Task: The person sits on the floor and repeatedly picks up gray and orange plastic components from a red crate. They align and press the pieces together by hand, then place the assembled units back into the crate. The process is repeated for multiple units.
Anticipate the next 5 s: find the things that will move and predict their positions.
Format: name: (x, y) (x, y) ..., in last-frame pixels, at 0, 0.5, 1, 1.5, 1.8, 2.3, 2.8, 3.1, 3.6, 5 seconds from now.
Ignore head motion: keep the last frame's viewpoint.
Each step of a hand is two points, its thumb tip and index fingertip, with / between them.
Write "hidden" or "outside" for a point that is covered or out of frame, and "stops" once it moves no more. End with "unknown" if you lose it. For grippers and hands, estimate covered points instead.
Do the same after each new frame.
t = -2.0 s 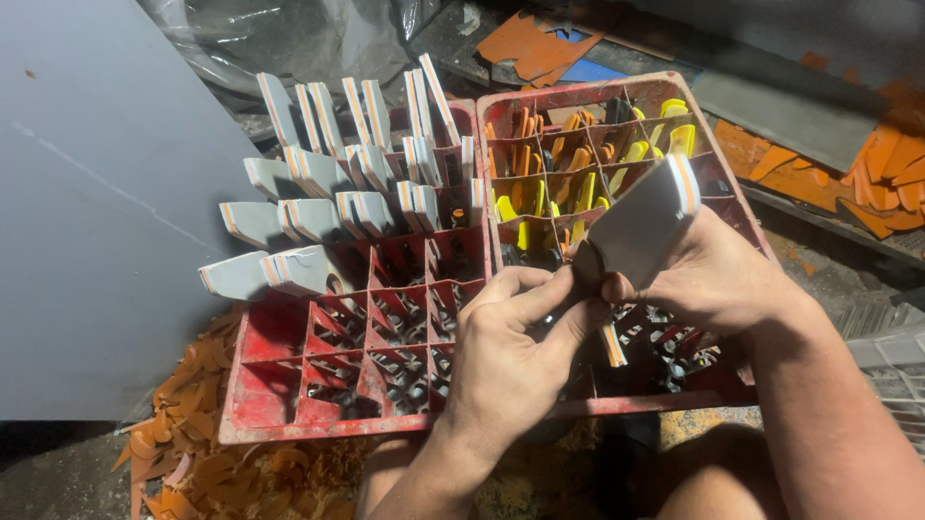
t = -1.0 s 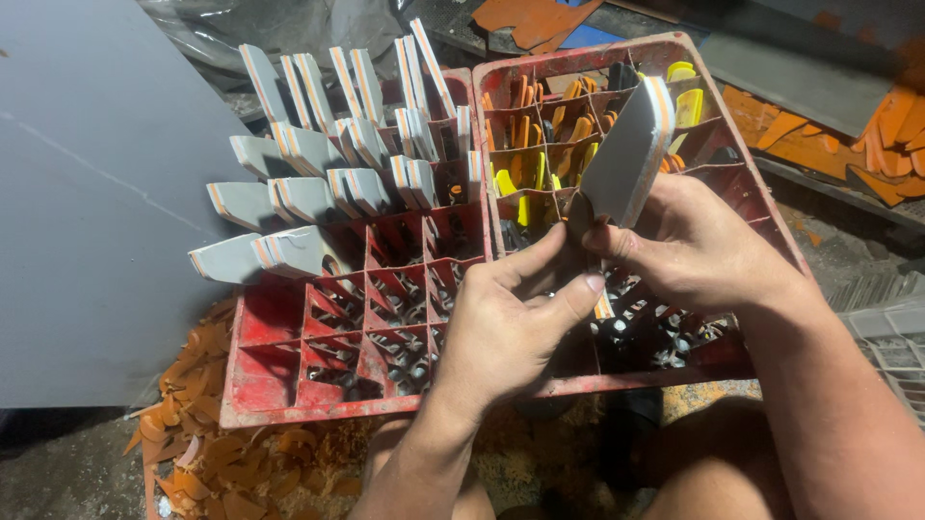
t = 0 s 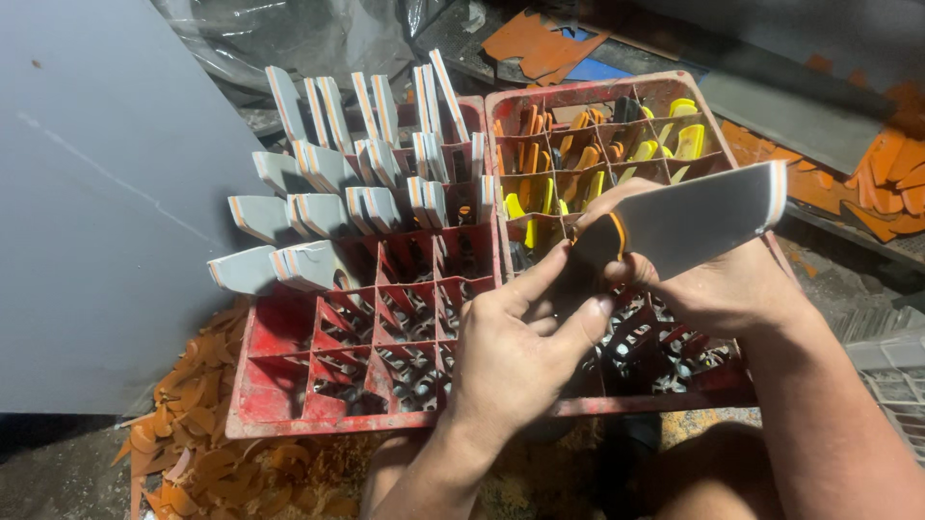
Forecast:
gray knife-shaped layered piece with black handle: (658, 235) (653, 241) (642, 228) (645, 197) (637, 199) (627, 246) (603, 241) (604, 263) (636, 236) (570, 263)
left hand: (596, 308)/(568, 241) (593, 306)/(589, 260) (594, 295)/(599, 265) (584, 287)/(585, 267) (585, 293)/(587, 255) (603, 322)/(611, 300) (594, 321)/(603, 310) (591, 327)/(620, 325) (593, 319)/(626, 328) (604, 309)/(596, 296)
right hand: (612, 269)/(589, 233) (603, 274)/(584, 229) (608, 271)/(592, 223) (617, 227)/(584, 196) (589, 230)/(572, 204) (606, 290)/(584, 243) (587, 286)/(567, 248) (610, 289)/(576, 259) (645, 267)/(595, 247) (591, 279)/(563, 231)

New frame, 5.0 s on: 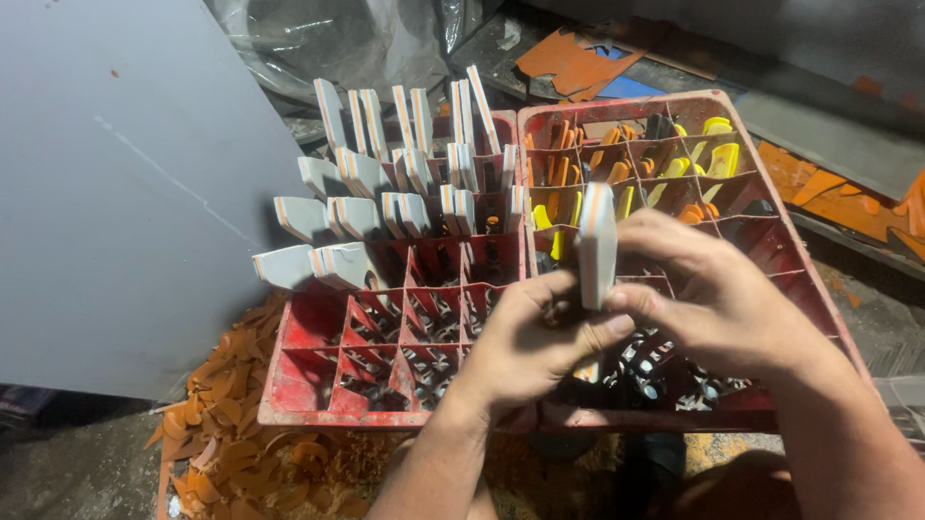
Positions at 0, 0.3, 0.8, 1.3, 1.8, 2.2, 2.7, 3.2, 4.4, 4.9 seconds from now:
gray knife-shaped layered piece with black handle: (594, 274) (528, 228) (535, 232) (550, 229) (555, 228) (552, 231) (553, 231) (560, 226) (611, 231) (615, 222)
orange and black curved handle piece: hidden hidden hidden hidden hidden hidden hidden (686, 167) (685, 266) (637, 262)
left hand: (627, 322)/(619, 310) (552, 251)/(571, 260) (536, 262)/(572, 267) (549, 264)/(580, 274) (555, 261)/(587, 274) (554, 263)/(586, 278) (556, 259)/(589, 275) (564, 256)/(590, 243) (625, 277)/(636, 230) (615, 258)/(626, 245)
right hand: (615, 291)/(589, 243) (677, 252)/(676, 229) (642, 263)/(659, 259) (662, 261)/(663, 262) (656, 256)/(674, 260) (649, 253)/(666, 256) (658, 250)/(669, 244) (737, 213)/(709, 179) (702, 255)/(704, 198) (638, 243)/(638, 213)

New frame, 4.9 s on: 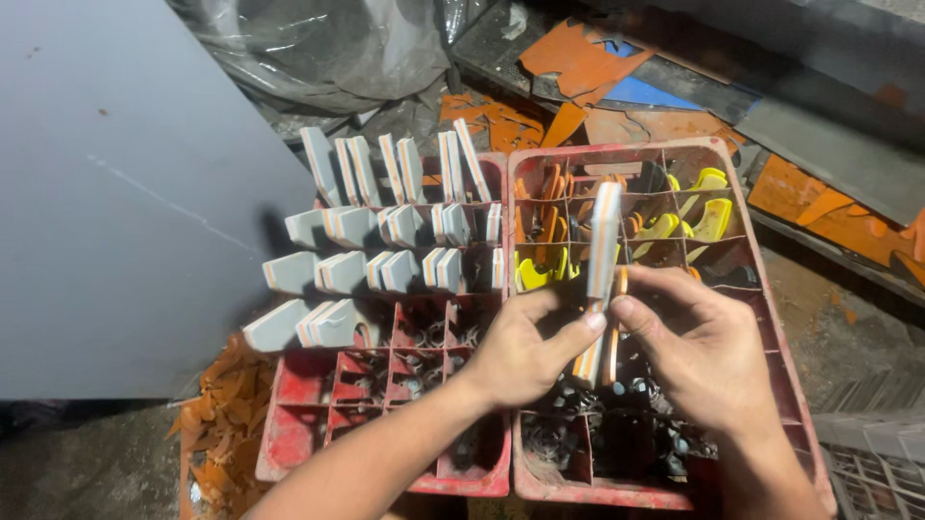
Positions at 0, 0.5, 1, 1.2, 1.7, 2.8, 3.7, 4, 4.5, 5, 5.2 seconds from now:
gray knife-shaped layered piece with black handle: (598, 282) (597, 294) (600, 301) (603, 302) (580, 275) (581, 277) (621, 268) (636, 297) stops
orange and black curved handle piece: (617, 325) (613, 342) (610, 349) (611, 353) (596, 339) (593, 341) (606, 336) (614, 362) (611, 350) stops
left hand: (595, 321)/(609, 302) (602, 340)/(612, 310) (602, 345)/(609, 322) (604, 350)/(612, 322) (588, 328)/(600, 302) (588, 325)/(599, 292) (594, 356)/(599, 341) (585, 384)/(617, 353) (591, 415)/(601, 374) (609, 412)/(604, 370) (611, 415)/(592, 374)
right hand: (619, 308)/(621, 273) (615, 324)/(619, 292) (616, 330)/(617, 296) (620, 328)/(618, 298) (593, 406)/(617, 264) (595, 402)/(611, 274) (625, 296)/(640, 282) (664, 330)/(652, 276) (658, 342)/(667, 304) (649, 324)/(661, 297) (649, 329)/(660, 304)

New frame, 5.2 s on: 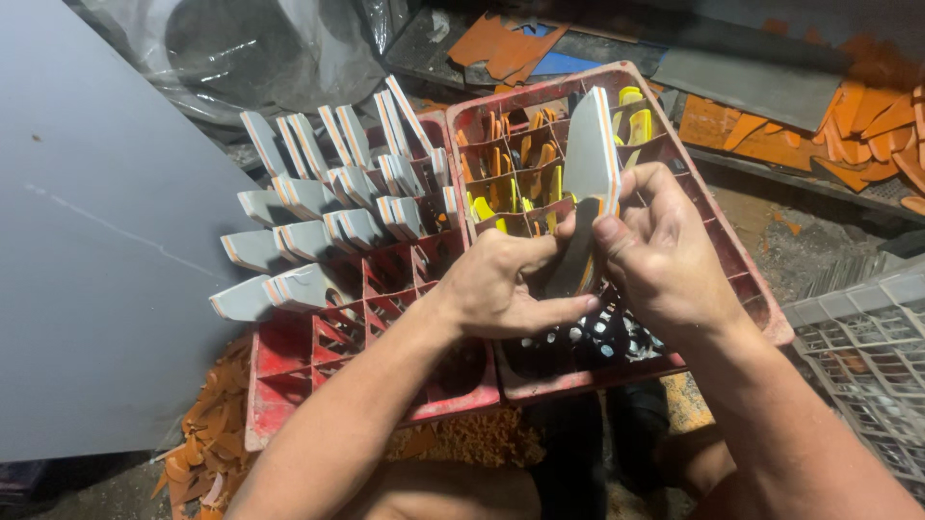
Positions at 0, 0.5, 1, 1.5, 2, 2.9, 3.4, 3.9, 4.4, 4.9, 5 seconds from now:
gray knife-shaped layered piece with black handle: (588, 192) (581, 206) (604, 240) (624, 232) (630, 207) (647, 231) (644, 232) (645, 230) (645, 231) (638, 227) (641, 224)
orange and black curved handle piece: (574, 250) (568, 258) (581, 288) (594, 280) (582, 255) hidden hidden hidden hidden hidden hidden
left hand: (587, 310)/(563, 281) (582, 301)/(544, 251) (580, 310)/(547, 318) (589, 305)/(562, 313) (588, 287)/(534, 279) (587, 312)/(577, 324) (591, 307)/(591, 317) (591, 303)/(588, 322) (592, 308)/(585, 323) (592, 301)/(579, 326) (588, 296)/(580, 322)
right hand: (601, 216)/(608, 198) (604, 247)/(600, 224) (610, 268)/(595, 258) (622, 255)/(605, 241) (593, 234)/(581, 201) (622, 256)/(586, 217) (622, 240)/(583, 234) (689, 208)/(580, 231) (615, 249)/(586, 235) (608, 245)/(584, 236) (610, 249)/(583, 228)

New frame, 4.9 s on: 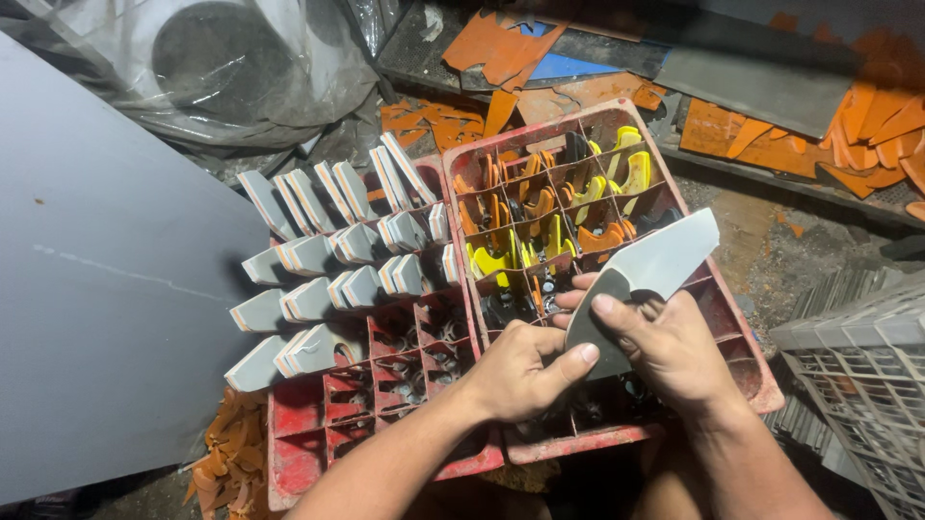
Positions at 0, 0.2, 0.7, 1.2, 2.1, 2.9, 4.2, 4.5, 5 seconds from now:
gray knife-shaped layered piece: (321, 348) (321, 348) (321, 348) (321, 348) (339, 342) (571, 265) (498, 230) (510, 242) (522, 246)
orange and black curved handle piece: hidden hidden hidden hidden hidden hidden (632, 239) (602, 230) (554, 290)
left hand: (590, 356)/(579, 371) (587, 352)/(580, 366) (609, 381)/(573, 377) (610, 375)/(583, 372) (628, 367)/(611, 350) (548, 309)/(563, 278) (514, 263)/(533, 244) (522, 278)/(541, 258) (538, 290)/(541, 271)

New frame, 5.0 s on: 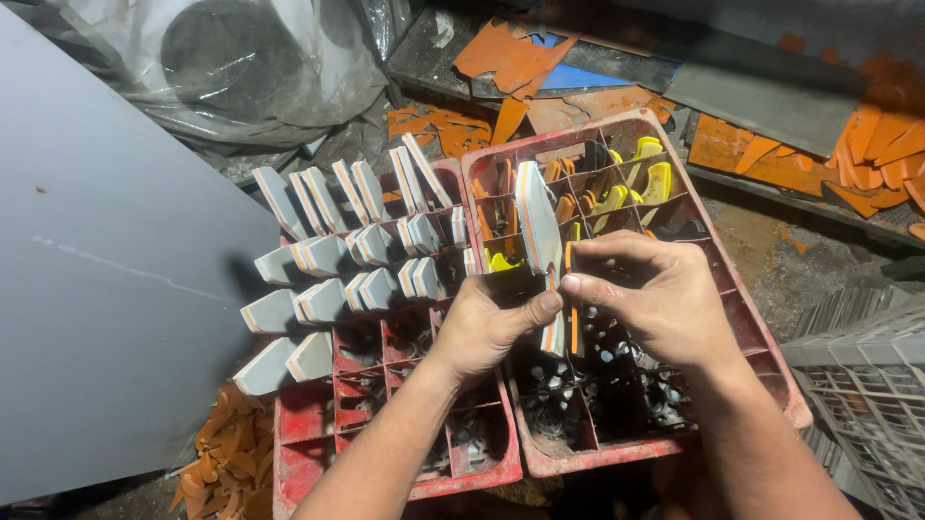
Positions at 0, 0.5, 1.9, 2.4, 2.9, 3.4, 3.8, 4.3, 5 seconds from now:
gray knife-shaped layered piece: (545, 253) (549, 256) (527, 256) (543, 276) (568, 240) (582, 246) (584, 255) (598, 244) (604, 232)
orange and black curved handle piece: (574, 299) (566, 305) (556, 316) (557, 335) (562, 298) (570, 305) (574, 314) (579, 308) (580, 292)
left hand: (558, 299)/(558, 280) (559, 304)/(562, 288) (553, 296)/(553, 279) (555, 323)/(568, 305) (547, 312)/(558, 297) (585, 368)/(573, 319) (583, 373)/(551, 343) (589, 372)/(558, 302) (575, 331)/(541, 344)
right hand: (575, 284)/(573, 253) (569, 286)/(569, 256) (556, 376)/(550, 241) (578, 301)/(576, 218) (600, 268)/(592, 246) (601, 282)/(616, 271) (602, 291)/(621, 272) (622, 290)/(601, 230) (615, 254)/(599, 233)

